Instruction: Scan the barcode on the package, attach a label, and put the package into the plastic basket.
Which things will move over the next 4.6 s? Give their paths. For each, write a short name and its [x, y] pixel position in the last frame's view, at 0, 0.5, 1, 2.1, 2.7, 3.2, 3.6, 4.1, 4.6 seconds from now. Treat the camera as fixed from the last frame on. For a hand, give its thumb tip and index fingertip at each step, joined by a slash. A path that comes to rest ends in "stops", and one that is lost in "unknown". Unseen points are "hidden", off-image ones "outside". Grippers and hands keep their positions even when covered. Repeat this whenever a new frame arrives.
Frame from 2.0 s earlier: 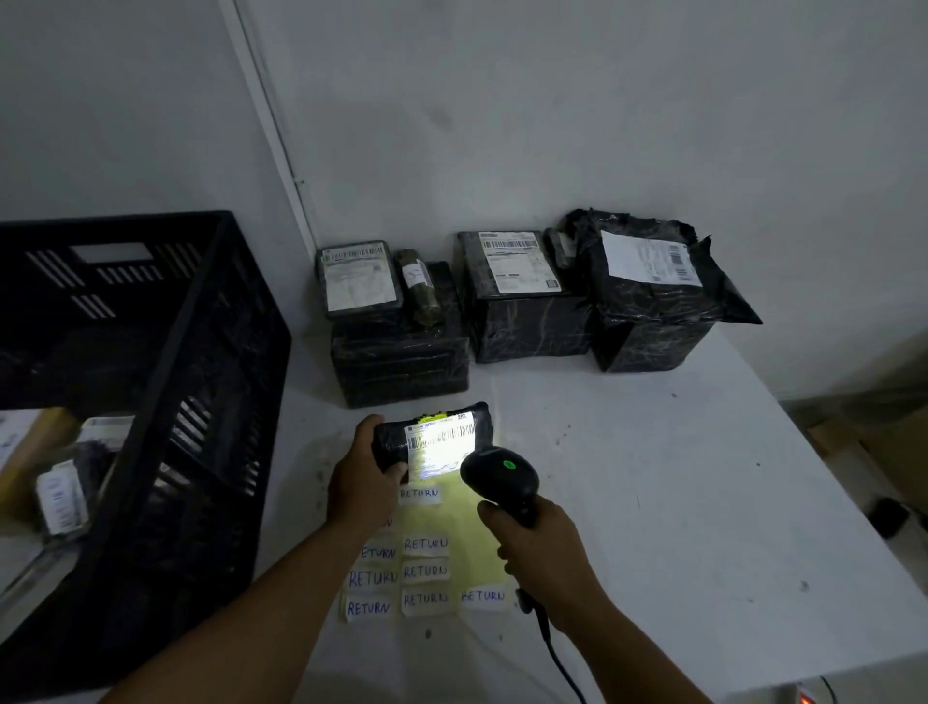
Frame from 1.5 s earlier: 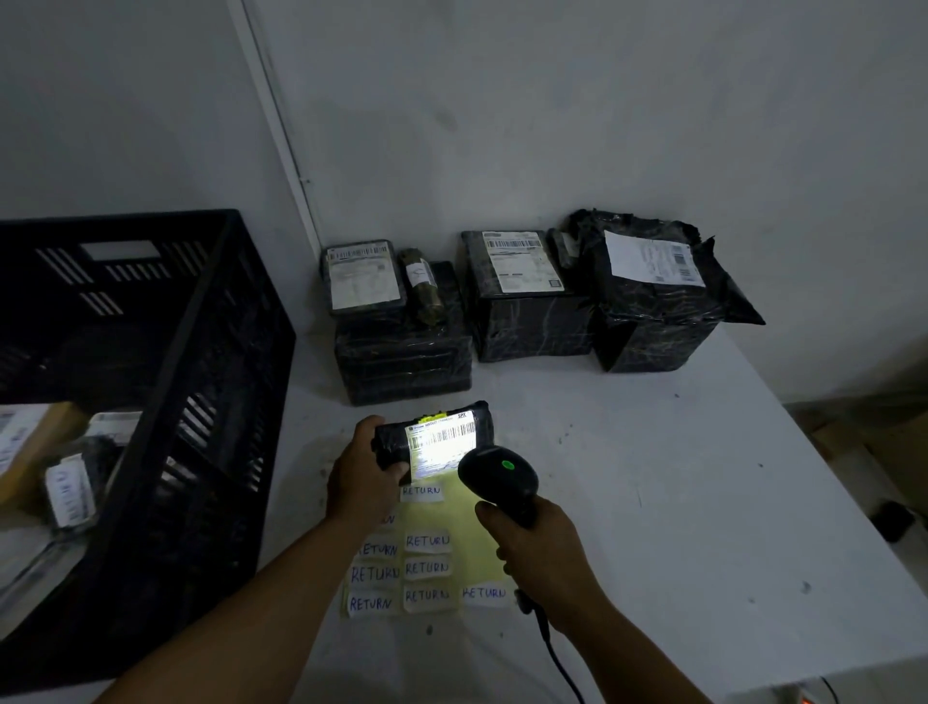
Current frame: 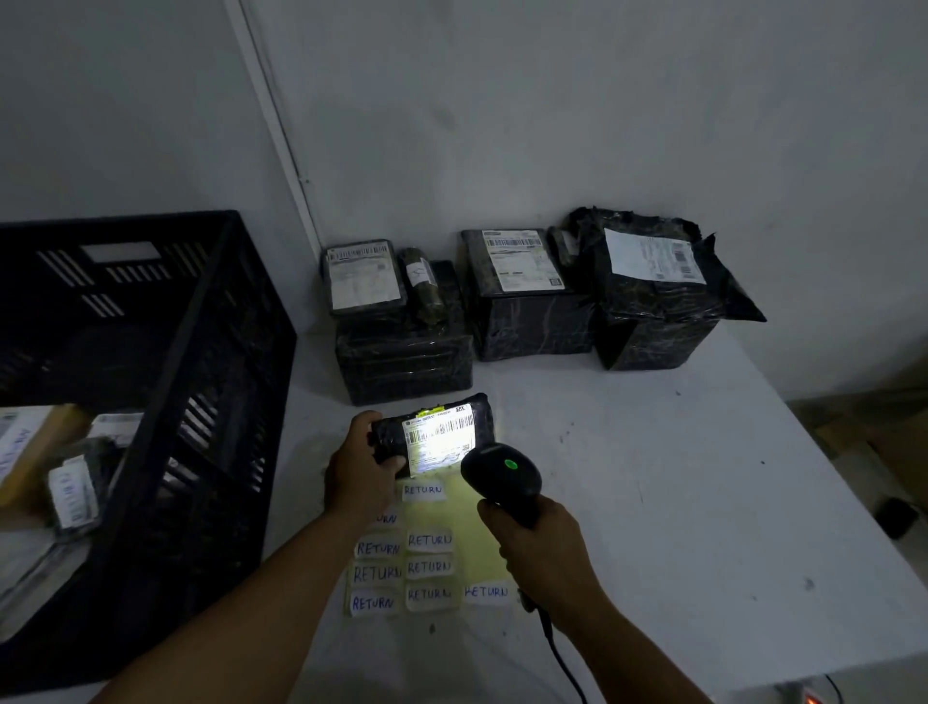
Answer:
black handheld barcode scanner: [512, 495] [511, 494] [518, 491] [563, 500] [569, 504] stops
white RETURN sticker: [487, 592] [487, 592] [487, 592] [487, 592] [487, 592] [480, 599] [479, 552] [442, 483] [428, 439]
left hand: [401, 459]/[385, 417] [401, 457]/[383, 416] [400, 456]/[379, 414] [396, 465]/[378, 449] [452, 592]/[460, 549] [456, 596]/[460, 551] [452, 598]/[457, 538] [458, 501]/[443, 466] [417, 445]/[422, 447]
right hand: [485, 509]/[500, 536] [483, 508]/[499, 536] [491, 505]/[502, 515] [537, 505]/[587, 477] [494, 600]/[492, 598] [505, 587]/[497, 594] [497, 551]/[502, 561] [469, 478]/[460, 475] [450, 437]/[441, 409]

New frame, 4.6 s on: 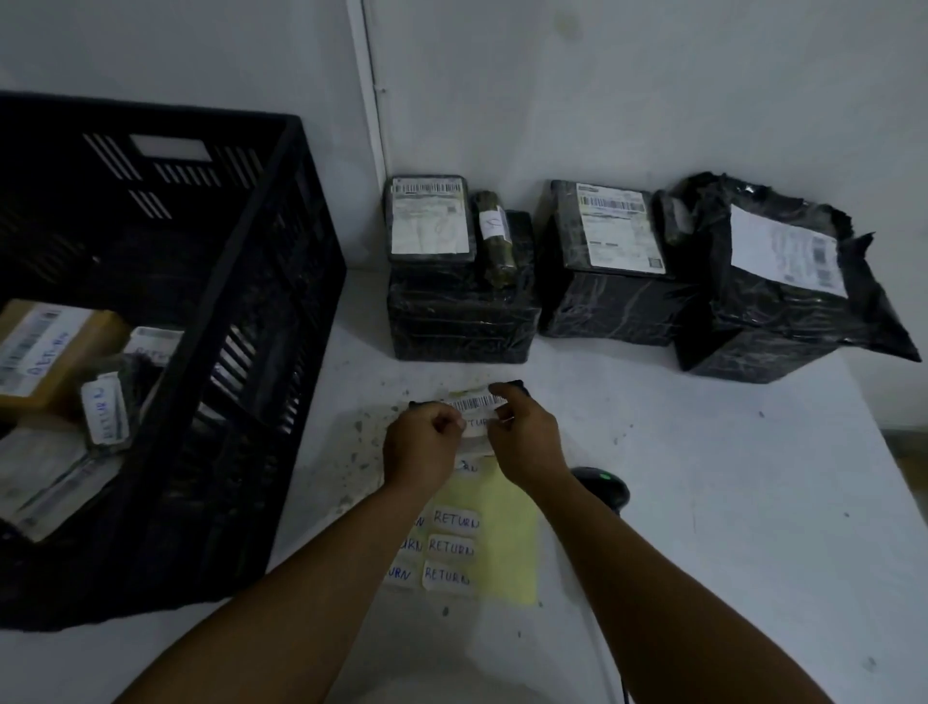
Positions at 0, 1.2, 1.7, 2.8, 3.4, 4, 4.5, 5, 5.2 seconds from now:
small black soft-wrapped package: [471, 409] [474, 418] [470, 414] [98, 251] [133, 273] [212, 299] [181, 297] stops
white RETURN sticker: [476, 422] [471, 413] [469, 414] [24, 248] [94, 264] [188, 280] stops
left hand: [459, 421]/[465, 424] [452, 411]/[438, 402] [448, 423]/[410, 392] outside [79, 253]/[60, 244] [166, 270]/[163, 277] [164, 172]/[169, 159] [412, 217]/[390, 230] [439, 227]/[405, 248]
right hand: [497, 419]/[492, 386] [492, 397]/[526, 389] [512, 414]/[523, 395] [161, 225]/[197, 169] [134, 223]/[156, 196] [146, 205]/[159, 184] [272, 194]/[273, 183] [484, 297]/[481, 293] [491, 318]/[486, 317]

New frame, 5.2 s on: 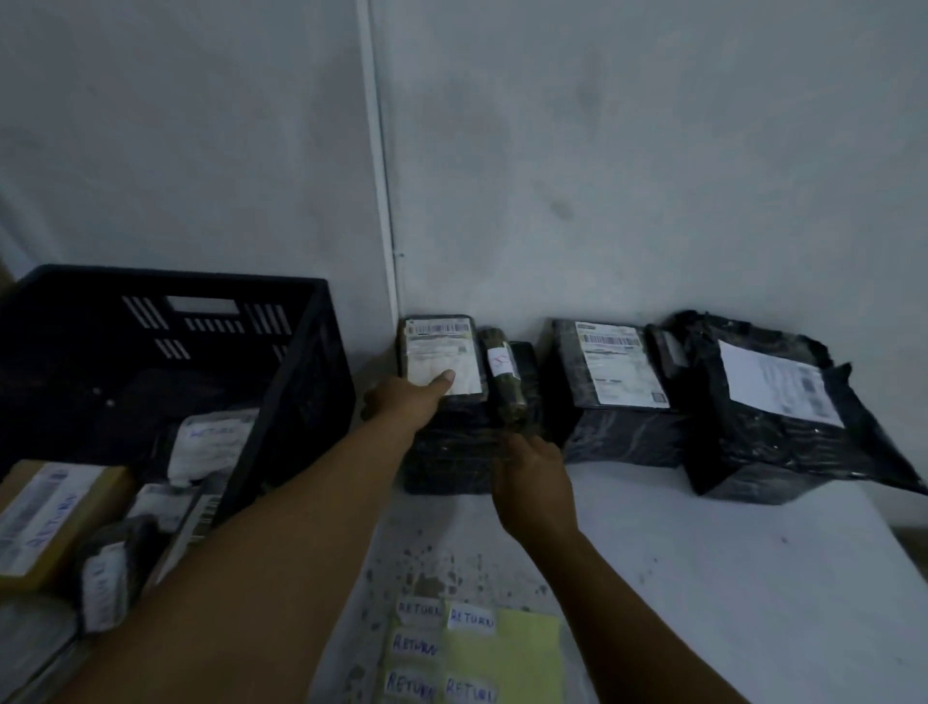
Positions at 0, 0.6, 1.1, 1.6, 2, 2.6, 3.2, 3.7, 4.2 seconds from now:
black handheld barcode scanner: [641, 655] [641, 655] [641, 655] [639, 664] [637, 667] [599, 663] [591, 652] stops
flat rectangular package with white shipping label: [442, 359] [445, 429] [503, 539] [518, 554] [516, 554] [495, 533] [488, 526] stops
left hand: [454, 369]/[418, 383] [443, 476]/[406, 446] [506, 590]/[474, 563] [512, 610]/[492, 569] [515, 609]/[492, 570] [496, 588]/[473, 557] [486, 580]/[459, 548] [481, 578]/[454, 540] [477, 580]/[449, 539]
right hand: [508, 460]/[502, 457] [521, 506]/[529, 482] [629, 647]/[674, 621] [620, 670]/[628, 687] [600, 685]/outside [566, 683]/outside [557, 675]/outside [557, 675]/outside [559, 678]/outside

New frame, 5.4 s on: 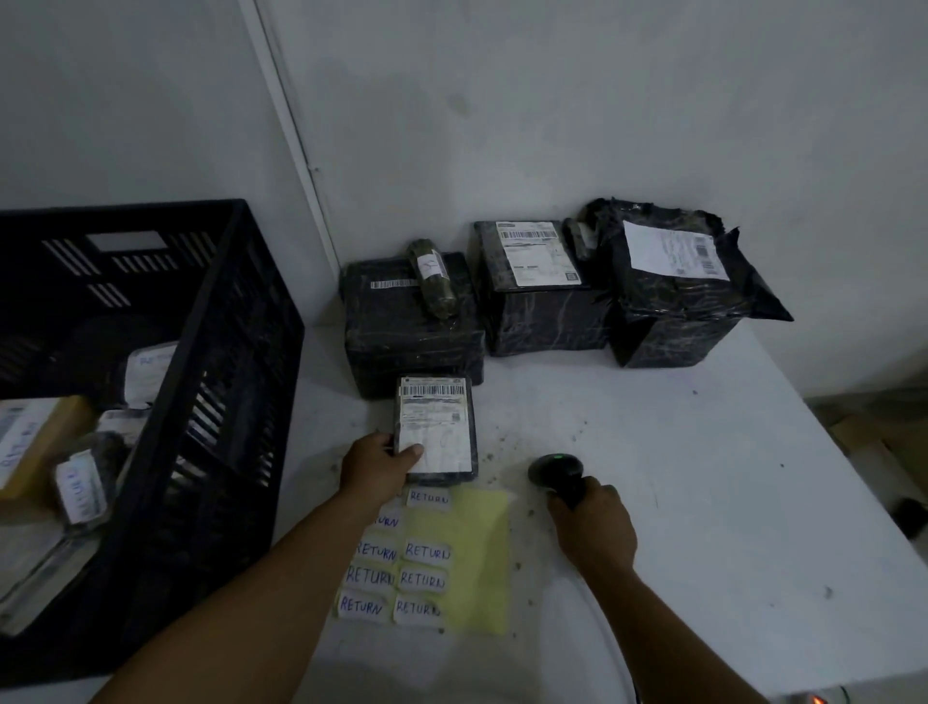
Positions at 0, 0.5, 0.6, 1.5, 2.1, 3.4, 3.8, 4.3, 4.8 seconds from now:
white RETURN sticker: [426, 552] [426, 552] [426, 552] [428, 550] [430, 549] [423, 445] [428, 416] [427, 407] [426, 404]
left hand: [419, 445]/[409, 440] [376, 491]/[387, 483] [385, 520]/[397, 499] [390, 544]/[400, 517] [389, 544]/[399, 511] [429, 447]/[427, 426] [420, 414]/[418, 404] [421, 407]/[420, 395] [417, 394]/[408, 398]
right hand: [554, 492]/[572, 496] [526, 490]/[550, 466] [490, 510]/[499, 495] [412, 541]/[409, 536] [434, 543]/[436, 547] [432, 443]/[440, 410] [450, 413]/[450, 396] [447, 405]/[445, 390] [441, 391]/[464, 392]

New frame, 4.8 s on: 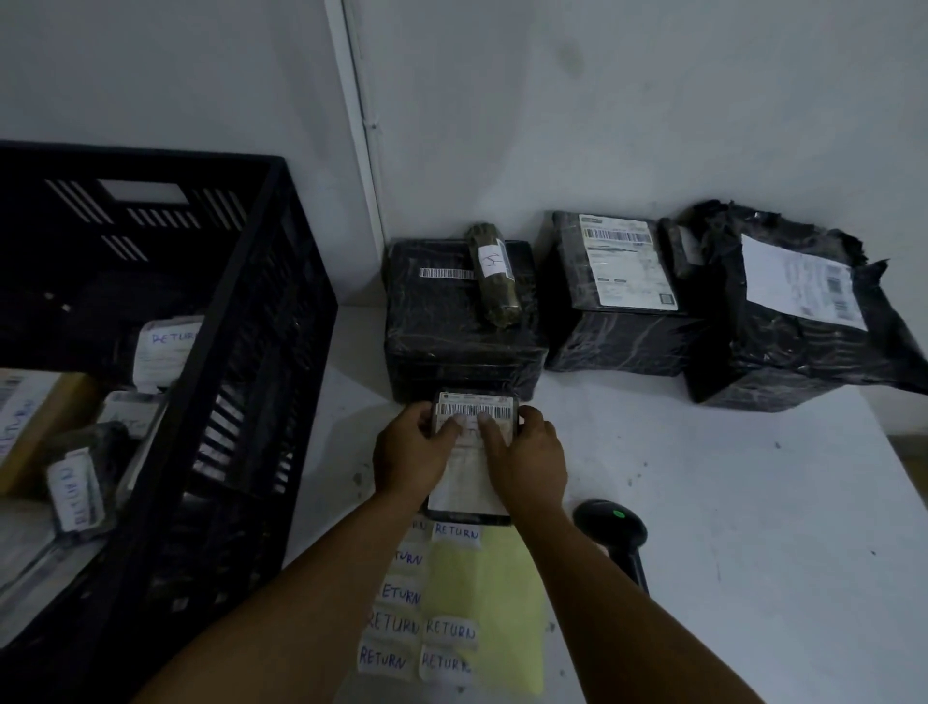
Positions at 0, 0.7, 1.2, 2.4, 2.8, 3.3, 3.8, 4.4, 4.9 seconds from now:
flat rectangular package with white shipping label: [473, 457] [475, 457] [325, 340] [71, 291] [69, 278] [62, 294] stops
small cylindrical wrapped package: [494, 274] [494, 274] [494, 274] [494, 274] [494, 274] [494, 274] [494, 274] [492, 269] [473, 308]
white RETURN sticker: [471, 431] [478, 432] [344, 295] [71, 272] [66, 273] [74, 281] stops
left hand: [460, 413]/[449, 416] [447, 430]/[440, 417] [281, 287]/[268, 281] [12, 270]/[20, 281] [108, 282]/[68, 289] [104, 308]/[81, 288] [132, 207]/[139, 195] [425, 355]/[426, 340] [420, 357]/[415, 328]
right hand: [488, 414]/[513, 414] [516, 433]/[520, 429] [412, 309]/[414, 286] [71, 293]/[106, 258] [82, 290]/[118, 260] [77, 280]/[105, 247] [245, 241]/[236, 230] [485, 297]/[519, 294] [494, 355]/[518, 315]

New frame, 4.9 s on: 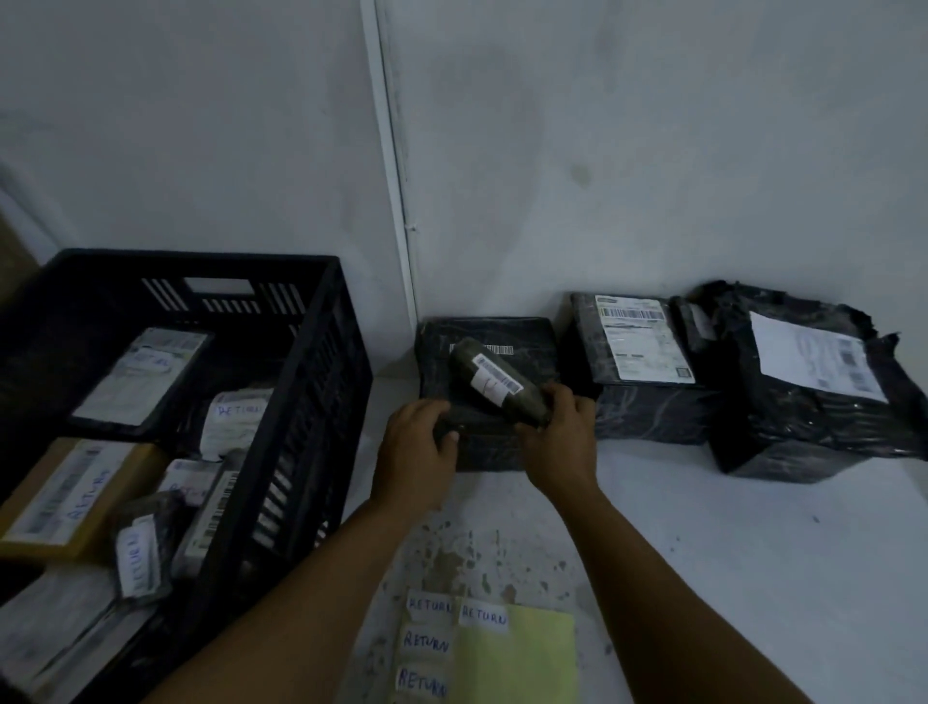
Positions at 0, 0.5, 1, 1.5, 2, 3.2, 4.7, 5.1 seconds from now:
black handheld barcode scanner: [662, 611] [662, 611] [662, 611] [639, 629] [593, 633] [588, 636] [642, 621] [648, 647]
small cylindrical wrapped package: [500, 382] [513, 514] [509, 543] [506, 533] [509, 523] [493, 525] [488, 532] [480, 543]
left hand: [452, 429]/[447, 401] [457, 493]/[458, 478] [463, 538]/[453, 510] [466, 544]/[453, 521] [469, 540]/[457, 518] [458, 537]/[444, 511] [450, 549]/[433, 541] [445, 564]/[425, 552]
right hand: [521, 427]/[543, 388] [564, 552]/[564, 497] [639, 628]/[710, 610] [610, 641]/[621, 667] [562, 663]/[577, 688] [561, 674]/[575, 693] [619, 622]/[674, 611] [527, 616]/[528, 601]

